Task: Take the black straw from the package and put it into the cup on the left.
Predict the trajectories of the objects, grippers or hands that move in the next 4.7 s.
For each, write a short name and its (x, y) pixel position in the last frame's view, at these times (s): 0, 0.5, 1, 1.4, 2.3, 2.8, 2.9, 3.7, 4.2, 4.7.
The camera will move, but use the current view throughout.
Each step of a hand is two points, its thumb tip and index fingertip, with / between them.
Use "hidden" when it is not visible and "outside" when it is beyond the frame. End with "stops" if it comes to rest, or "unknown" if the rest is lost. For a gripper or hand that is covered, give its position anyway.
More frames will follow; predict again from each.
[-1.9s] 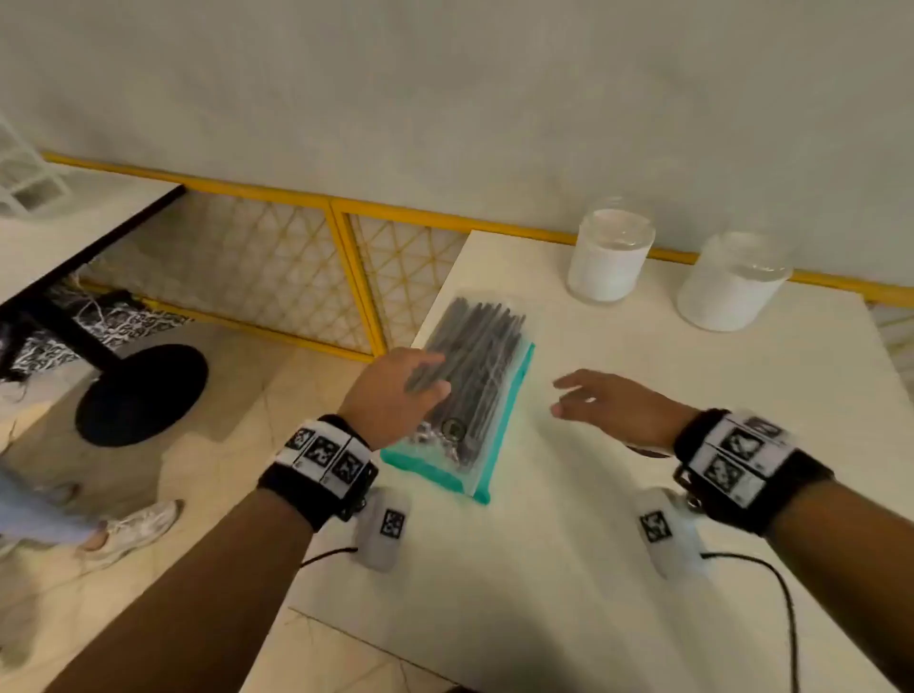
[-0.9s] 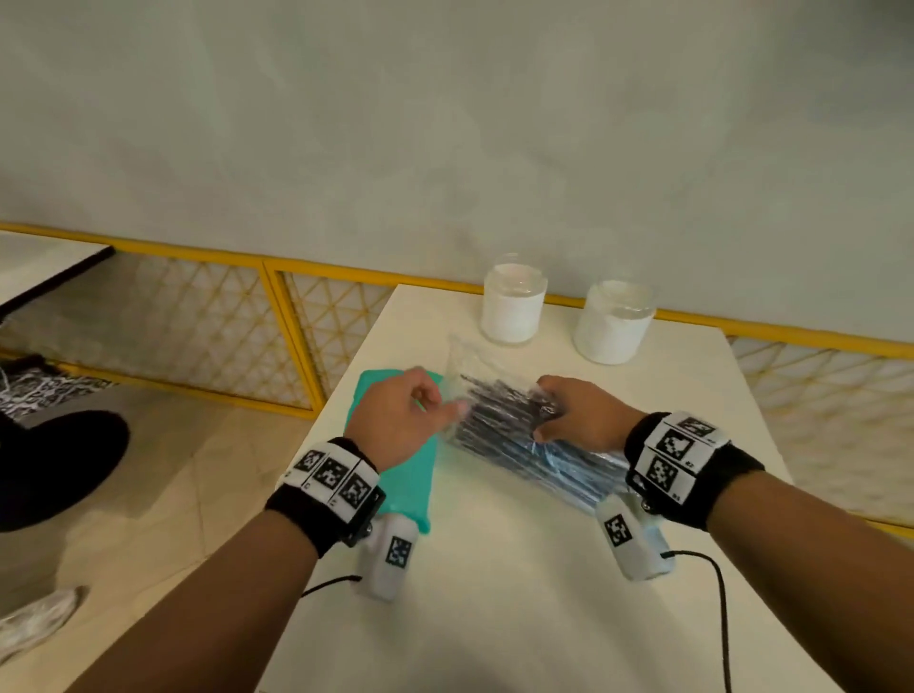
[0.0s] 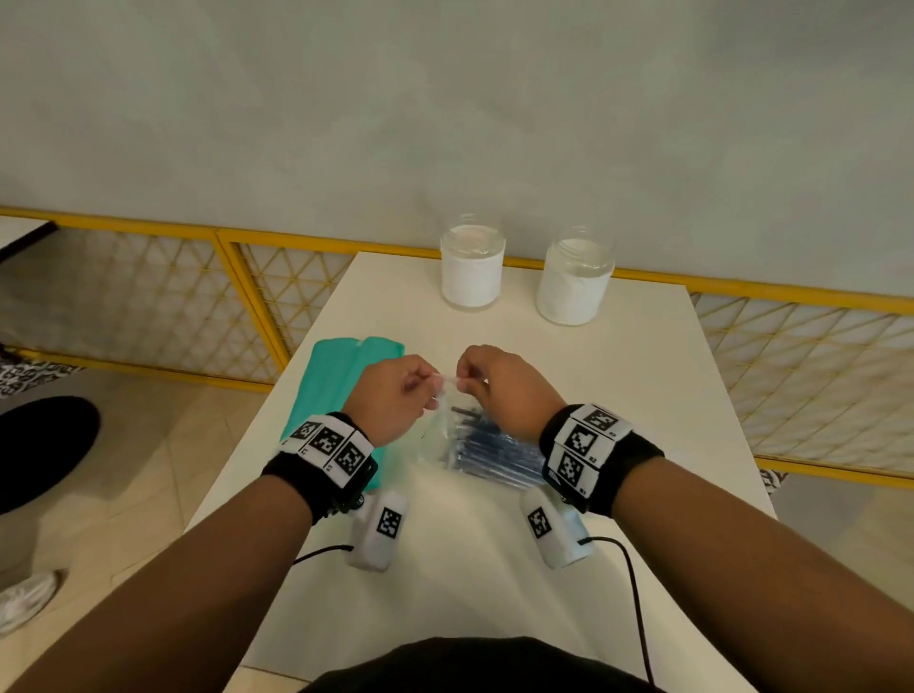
clear plastic zip bag: (488, 446) (500, 426) (483, 430) (501, 431) (504, 401) (493, 427) (489, 436) (451, 449) (482, 445) (477, 443)
clear jar with white label: (471, 263) (471, 263) (471, 263) (471, 263) (462, 264) (466, 332) (466, 339) (453, 345) stops
bunch of wrapped black straws: hidden hidden hidden hidden hidden hidden hidden (430, 417) (484, 201) (461, 289)
left hand: (437, 378)/(436, 386) (387, 376)/(389, 381) (426, 405)/(433, 393) (435, 411)/(425, 399) (431, 379)/(433, 349) (427, 421)/(423, 377) (420, 434)/(414, 388) (398, 428)/(398, 385) (403, 412)/(407, 374) (404, 403)/(411, 371)
right hand: (462, 379)/(464, 380) (624, 406)/(616, 401) (534, 416)/(514, 405) (527, 419)/(517, 386) (472, 253)/(463, 244) (486, 338)/(466, 334) (486, 351)/(464, 334) (444, 437)/(445, 415) (461, 191)/(472, 174) (438, 296)/(461, 294)

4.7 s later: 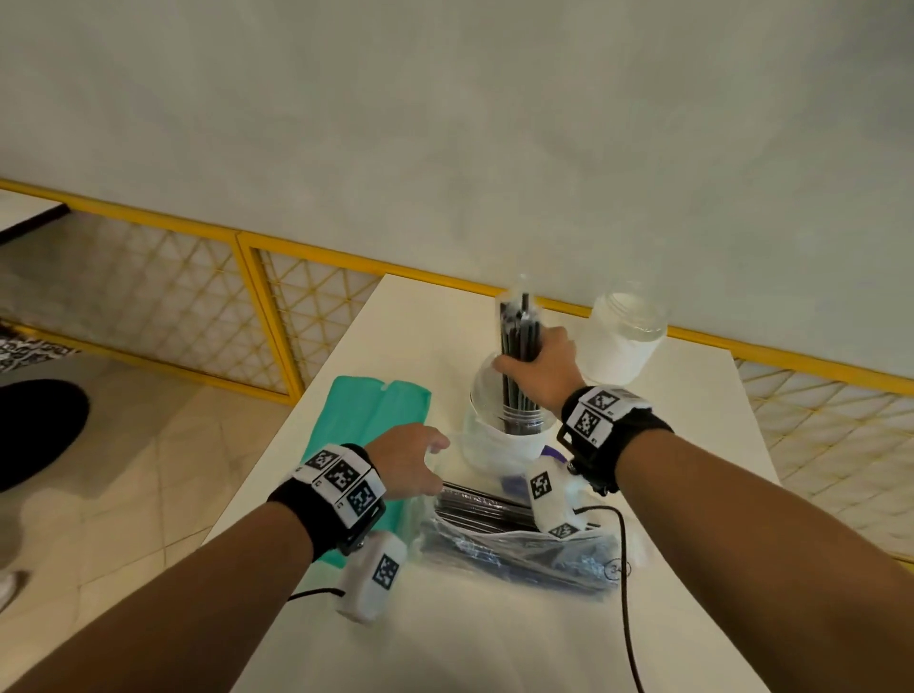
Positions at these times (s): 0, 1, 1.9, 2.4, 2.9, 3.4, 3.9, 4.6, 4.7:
clear plastic zip bag: (517, 536) (493, 547) (502, 541) (518, 537) (510, 529) (511, 526) (507, 530) stops
bunch of wrapped black straws: (520, 360) (500, 372) (500, 372) (500, 372) hidden hidden hidden hidden hidden
bunch of wrapped black straws: hidden (464, 509) (552, 394) (555, 319) (518, 374) (512, 366) (509, 370) hidden hidden
left hand: (438, 479)/(444, 435) (435, 500)/(442, 445) (428, 494)/(430, 436) (432, 479)/(434, 429) (429, 478)/(433, 427) (432, 477)/(436, 426) (432, 481)/(435, 428) (439, 495)/(443, 445) (436, 496)/(442, 447)
right hand: (487, 359)/(511, 356) (479, 516)/(473, 480) (515, 382)/(524, 375) (525, 305)/(543, 294) (492, 393)/(513, 362) (474, 391)/(500, 363) (486, 372)/(504, 349) (442, 548)/(451, 486) (448, 548)/(456, 493)

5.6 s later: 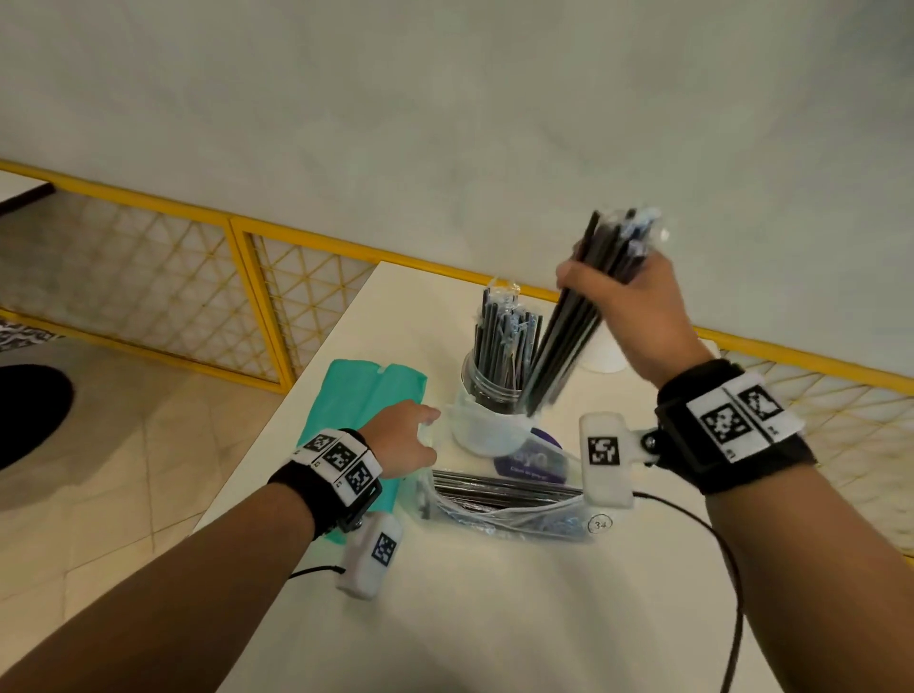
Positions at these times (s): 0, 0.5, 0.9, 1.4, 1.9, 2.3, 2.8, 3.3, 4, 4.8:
bunch of wrapped black straws: (586, 307) (540, 315) (525, 342) (528, 347) hidden hidden hidden hidden hidden hidden
bunch of wrapped black straws: hidden hidden hidden hidden hidden hidden (460, 484) (462, 486) (597, 269) (578, 259)
right hand: (558, 269)/(568, 259) (516, 277)/(531, 270) (500, 325)/(517, 316) (514, 339)/(541, 317) (498, 338)/(505, 295) (485, 349)/(488, 286) (467, 488)/(459, 469) (469, 507)/(467, 488) (561, 246)/(572, 235) (558, 225)/(575, 223)

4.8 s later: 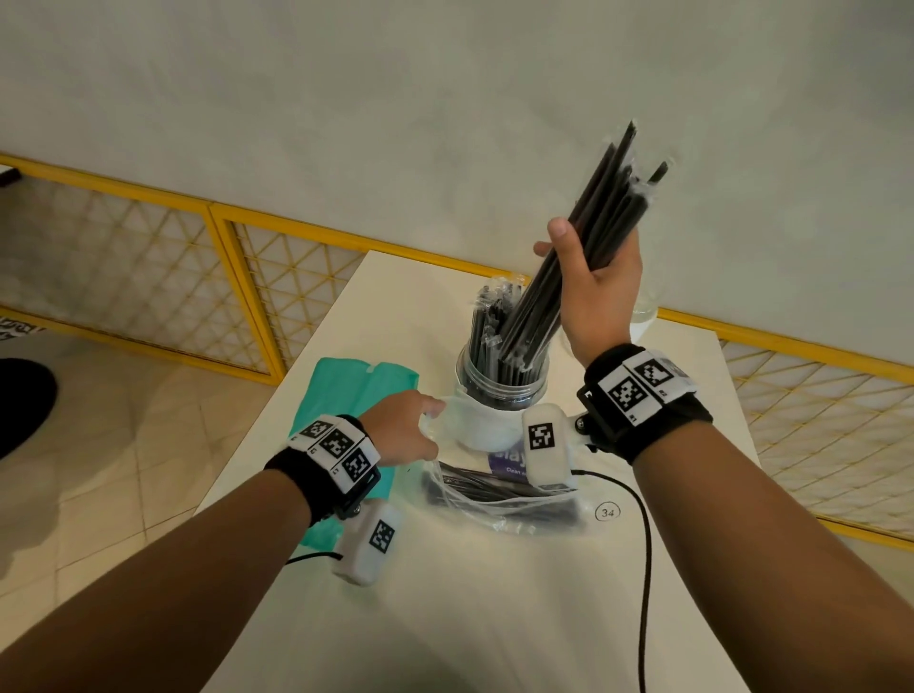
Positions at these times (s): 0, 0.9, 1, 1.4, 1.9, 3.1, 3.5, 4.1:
clear plastic zip bag: (514, 489) (515, 480) (517, 480) (520, 484) (514, 480) (518, 479) (508, 481) (509, 510)
bunch of wrapped black straws: (578, 257) (523, 312) (524, 318) (567, 262) (532, 293) hidden hidden hidden
left hand: (433, 449)/(439, 401) (439, 438)/(448, 396) (441, 440)/(449, 397) (443, 441)/(451, 398) (442, 440)/(449, 397) (442, 441)/(448, 401) (438, 441)/(444, 398) (442, 506)/(452, 431)
right hand: (557, 220)/(575, 217) (488, 301)/(501, 290) (494, 322)/(509, 297) (546, 249)/(564, 229) (513, 313)/(519, 293) (505, 275)/(494, 277) (499, 296)/(494, 271) (484, 523)/(475, 482)

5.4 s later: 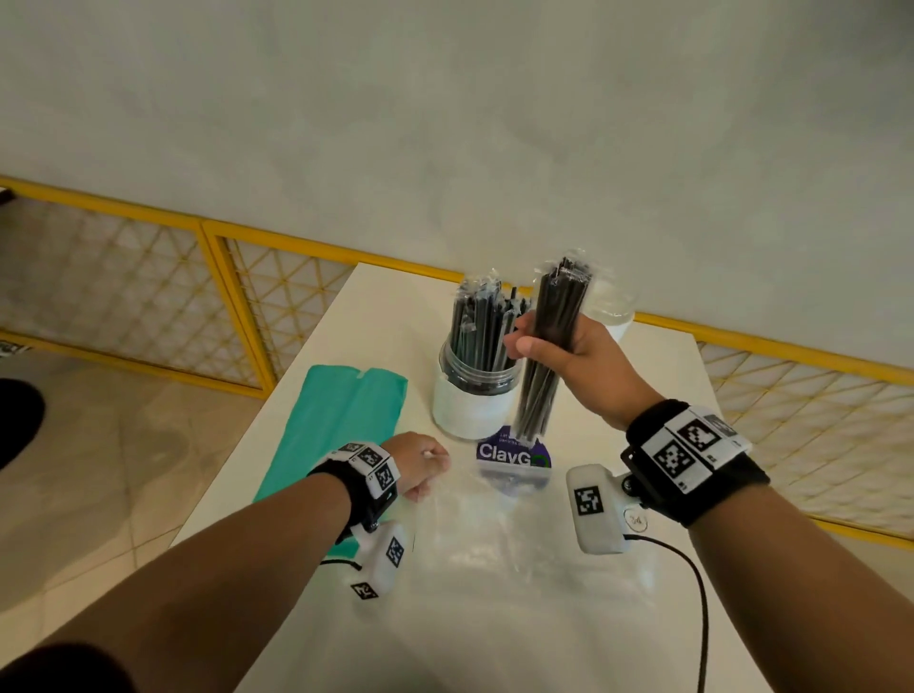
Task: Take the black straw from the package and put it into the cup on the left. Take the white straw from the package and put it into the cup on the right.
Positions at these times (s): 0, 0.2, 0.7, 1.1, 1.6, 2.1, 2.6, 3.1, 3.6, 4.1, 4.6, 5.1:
teal plastic straw package: (331, 436) (331, 436) (331, 436) (331, 436) (331, 436) (331, 436) (331, 436) (325, 447) (273, 415) (493, 449) (556, 478) (548, 489)
bunch of wrapped black straws: (550, 347) (558, 306) (531, 264) (525, 298) (527, 301) hidden hidden hidden hidden hidden hidden hidden
left hand: (451, 459)/(445, 459) (470, 429)/(431, 383) (503, 371)/(477, 293) (509, 364)/(478, 306) (502, 373)/(472, 320) (501, 375)/(471, 325) (486, 373)/(463, 322) (343, 436)/(313, 403) (326, 440)/(308, 386) (504, 436)/(500, 385) (526, 530)/(522, 472) (538, 487)/(526, 396)
right hand: (522, 341)/(517, 327) (527, 300)/(524, 292) (504, 269)/(496, 261) (502, 294)/(509, 287) (493, 287)/(526, 280) (487, 269)/(488, 245) (490, 286)/(477, 278) (374, 435)/(378, 415) (335, 388)/(374, 381) (509, 462)/(538, 403) (536, 501)/(579, 420) (518, 515)/(517, 440)

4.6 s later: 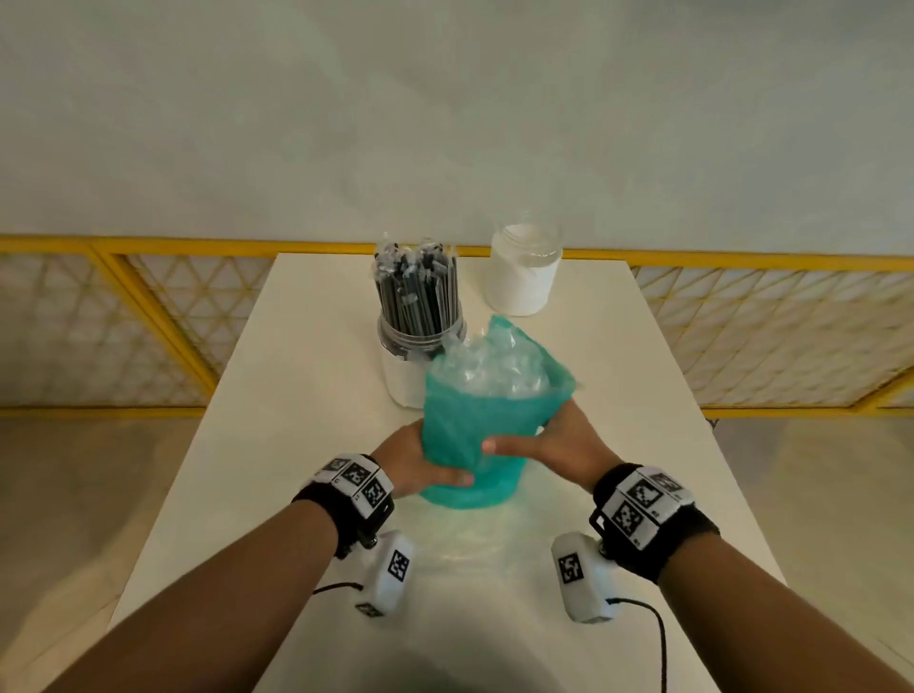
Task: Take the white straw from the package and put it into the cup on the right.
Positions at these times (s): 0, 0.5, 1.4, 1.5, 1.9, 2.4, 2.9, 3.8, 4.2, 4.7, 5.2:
teal plastic straw package: (483, 426) (462, 451) (465, 439) (465, 443) (449, 469) (446, 471) (441, 469) (444, 459) (441, 454) stops
clear jar with white label: (523, 266) (523, 266) (530, 278) (534, 293) (545, 350) (545, 359) stops
bunch of wrapped white straws: hidden hidden hidden hidden hidden (481, 381) (481, 369) (487, 319) (525, 250) (571, 236) (537, 313)
left hand: (481, 482)/(474, 428) (484, 439)/(461, 353) (474, 412)/(462, 362) (476, 415)/(465, 365) (465, 449)/(449, 392) (461, 444)/(433, 381) (463, 442)/(431, 378) (463, 423)/(432, 377) (464, 416)/(426, 371) (463, 416)/(428, 372) (458, 409)/(427, 370)
right hand: (486, 452)/(517, 365) (471, 469)/(462, 397) (544, 274)/(525, 265) (545, 289)/(524, 282) (542, 369)/(525, 320) (458, 399)/(462, 367) (452, 355)/(471, 317) (455, 265)/(476, 230) (507, 167)/(543, 129) (554, 159)/(589, 138) (511, 285)/(528, 265)

